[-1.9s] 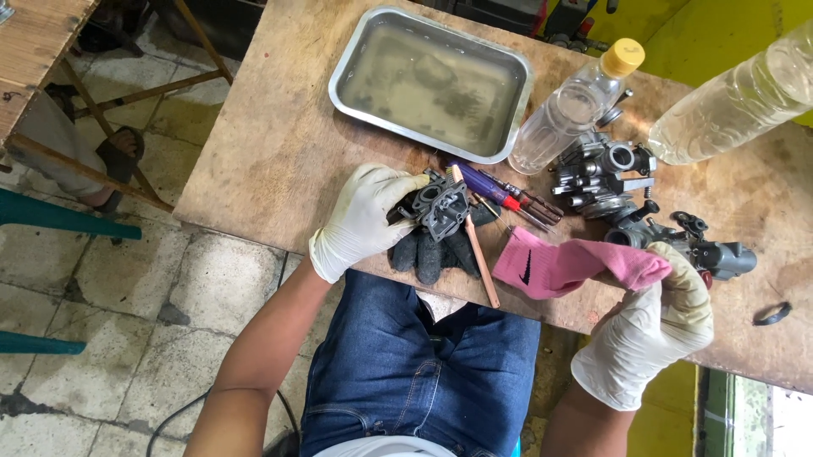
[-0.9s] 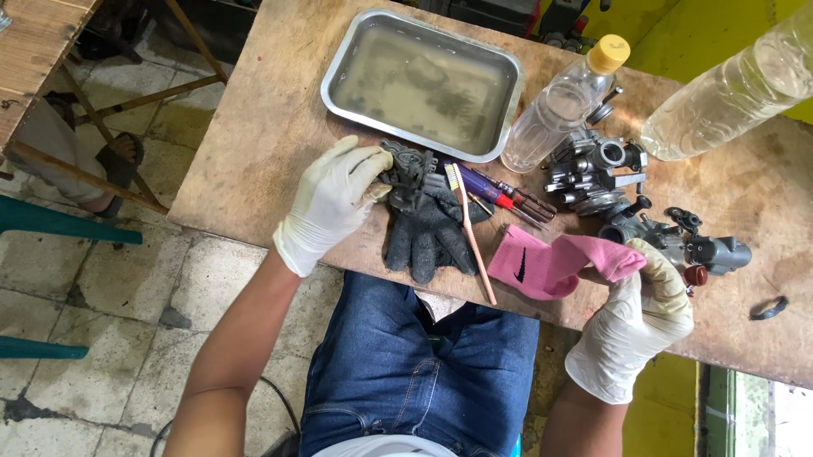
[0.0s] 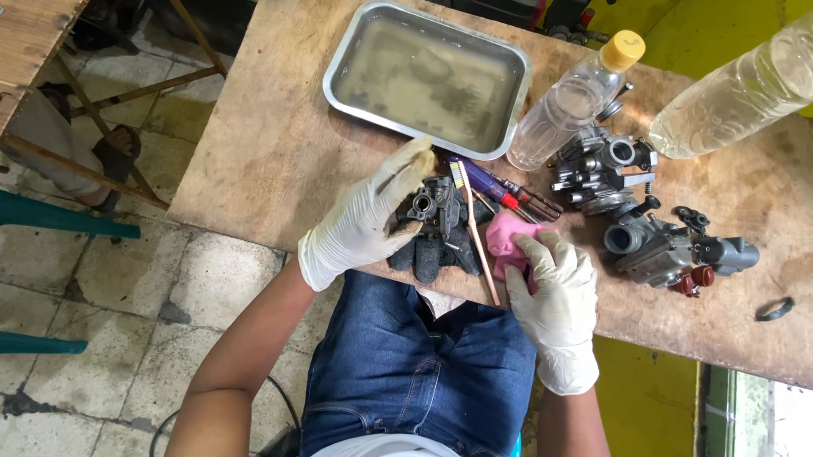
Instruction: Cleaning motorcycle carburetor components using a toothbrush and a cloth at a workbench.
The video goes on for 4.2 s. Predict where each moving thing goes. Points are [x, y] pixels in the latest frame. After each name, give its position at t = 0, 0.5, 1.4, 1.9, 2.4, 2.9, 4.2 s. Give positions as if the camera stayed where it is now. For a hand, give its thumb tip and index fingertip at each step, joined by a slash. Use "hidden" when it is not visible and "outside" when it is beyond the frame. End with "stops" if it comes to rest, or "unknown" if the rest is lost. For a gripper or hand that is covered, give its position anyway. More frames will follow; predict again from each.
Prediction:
small dark metal carburetor part: [432, 207] [437, 211] [446, 211] [442, 211] [437, 208] [433, 201] [433, 188]
pink sock cloth: [511, 241] [527, 254] [535, 247] stops
peach toothbrush: [475, 234] [475, 234] [475, 237] [511, 237] [526, 257] [530, 269] [475, 240]
left hand: [425, 217]/[439, 158] [431, 226]/[451, 178] [429, 235]/[462, 173] [431, 228]/[462, 172] [446, 229]/[453, 184] [447, 208]/[423, 178] [451, 186]/[422, 181]
right hand: [512, 273]/[519, 239] [545, 239]/[557, 234] [465, 251]/[483, 237] [522, 275]/[521, 272] [531, 293]/[542, 269] [527, 317]/[541, 288] [494, 293]/[489, 254]

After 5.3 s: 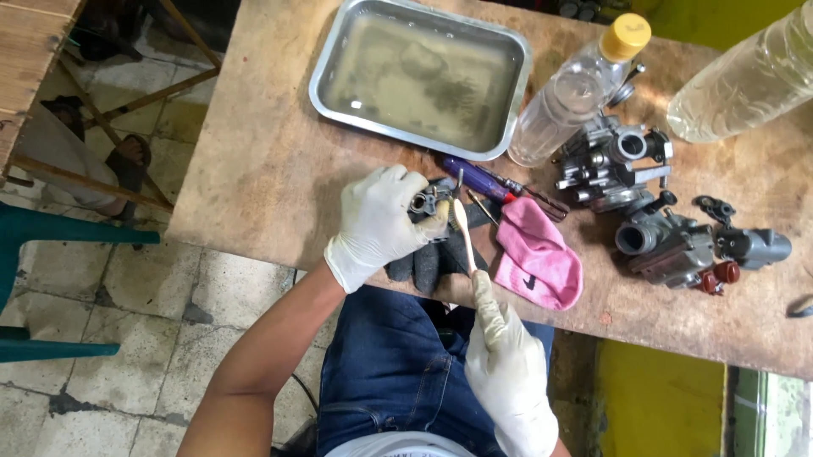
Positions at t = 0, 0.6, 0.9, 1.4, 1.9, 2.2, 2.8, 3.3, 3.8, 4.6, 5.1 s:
peach toothbrush: [471, 260] [469, 249] [463, 236] [468, 243] [459, 223] [466, 264] [472, 243] [504, 254] [467, 267] [480, 288] [490, 291]
left hand: [446, 200]/[417, 197] [449, 196]/[414, 195] [442, 198]/[411, 190] [448, 197]/[414, 195] [452, 210]/[421, 204] [453, 212]/[424, 204] [450, 215]/[426, 208] [445, 212]/[415, 206] [450, 213]/[415, 204] [448, 217]/[415, 208] [421, 205]/[401, 201]
right hand: [485, 321]/[481, 277] [482, 304]/[479, 257] [474, 295]/[473, 246] [476, 298]/[477, 255] [465, 285]/[464, 231] [475, 322]/[466, 285] [482, 294]/[472, 265] [510, 308]/[517, 268] [485, 321]/[478, 284] [493, 339]/[490, 301] [501, 346]/[500, 306]

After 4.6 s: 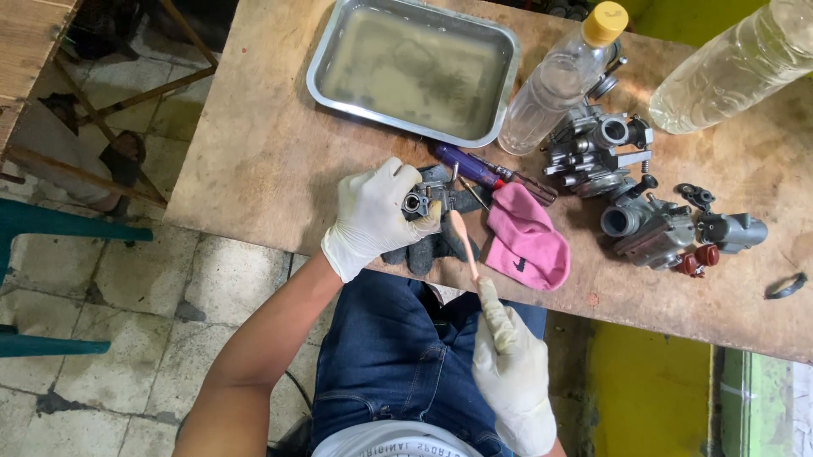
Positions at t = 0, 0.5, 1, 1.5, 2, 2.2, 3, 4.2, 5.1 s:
small dark metal carburetor part: [427, 201] [415, 193] [414, 194] [409, 205] [398, 205] [398, 206] [405, 204] stops
peach toothbrush: [474, 270] [483, 271] [468, 256] [499, 256] [457, 245] [461, 234] [497, 223] [455, 193] [455, 193]
thin metal needle: [475, 194] [475, 194] [475, 194] [475, 194] [475, 194] [475, 194] hidden hidden [448, 211]
left hand: [443, 198]/[412, 190] [418, 185]/[398, 184] [419, 188]/[399, 185] [406, 202]/[410, 185] [412, 203]/[409, 190] [411, 201]/[410, 191] [403, 196]/[410, 183] [414, 196]/[404, 187] [413, 194]/[405, 185]
right hand: [487, 319]/[484, 282] [494, 326]/[493, 287] [485, 306]/[480, 271] [504, 299]/[514, 266] [489, 276]/[474, 251] [493, 272]/[480, 242] [538, 273]/[524, 236] [514, 204]/[510, 196] [449, 216]/[456, 209]

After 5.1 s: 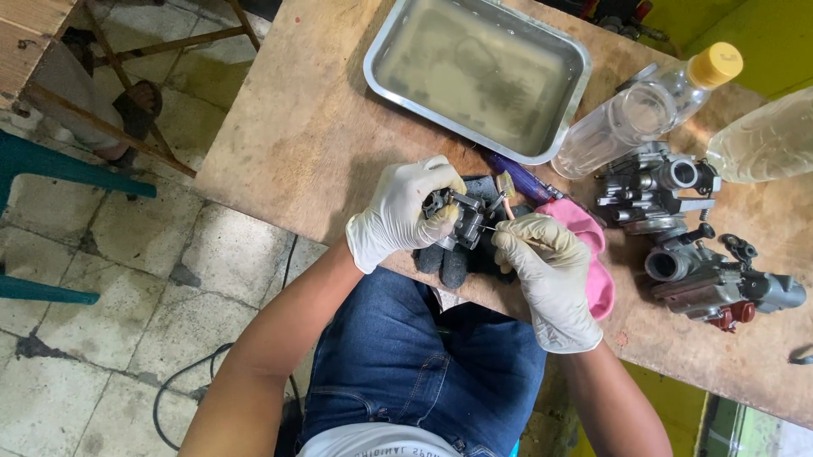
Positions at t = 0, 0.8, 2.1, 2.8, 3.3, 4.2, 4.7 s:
right hand: [493, 235]/[501, 229] [503, 243]/[502, 240] [503, 251]/[504, 240] [492, 244]/[506, 231] [496, 237]/[504, 232] [490, 239]/[499, 235] [488, 241]/[496, 237]

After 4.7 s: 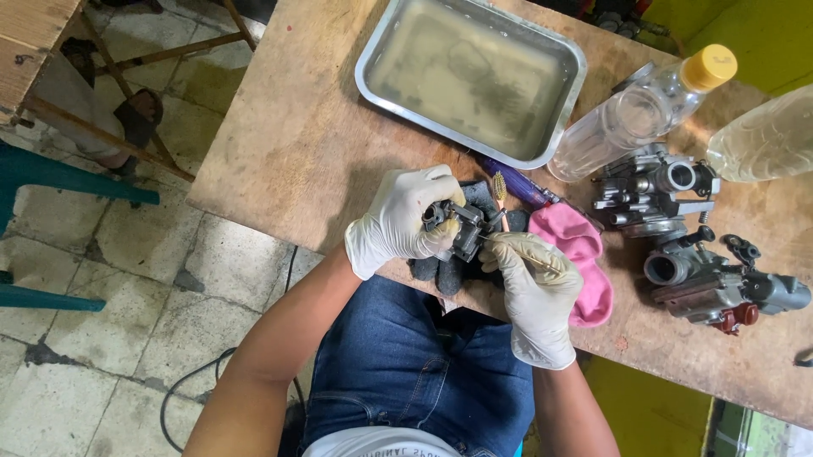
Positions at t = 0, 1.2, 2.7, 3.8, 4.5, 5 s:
small dark metal carburetor part: [456, 226] [457, 226] [457, 228] [456, 226] [464, 227] [483, 225]
peach toothbrush: [506, 222] [506, 222] [506, 222] [506, 222] [506, 222] [529, 234]
left hand: [468, 226]/[451, 211] [469, 227]/[453, 212] [472, 232]/[450, 213] [472, 233]/[449, 217] [486, 240]/[458, 220] [500, 244]/[474, 216]
right hand: [484, 247]/[491, 243] [487, 244]/[494, 240] [487, 246]/[493, 249] [480, 254]/[486, 252] [494, 245]/[498, 246] [501, 264]/[507, 262]

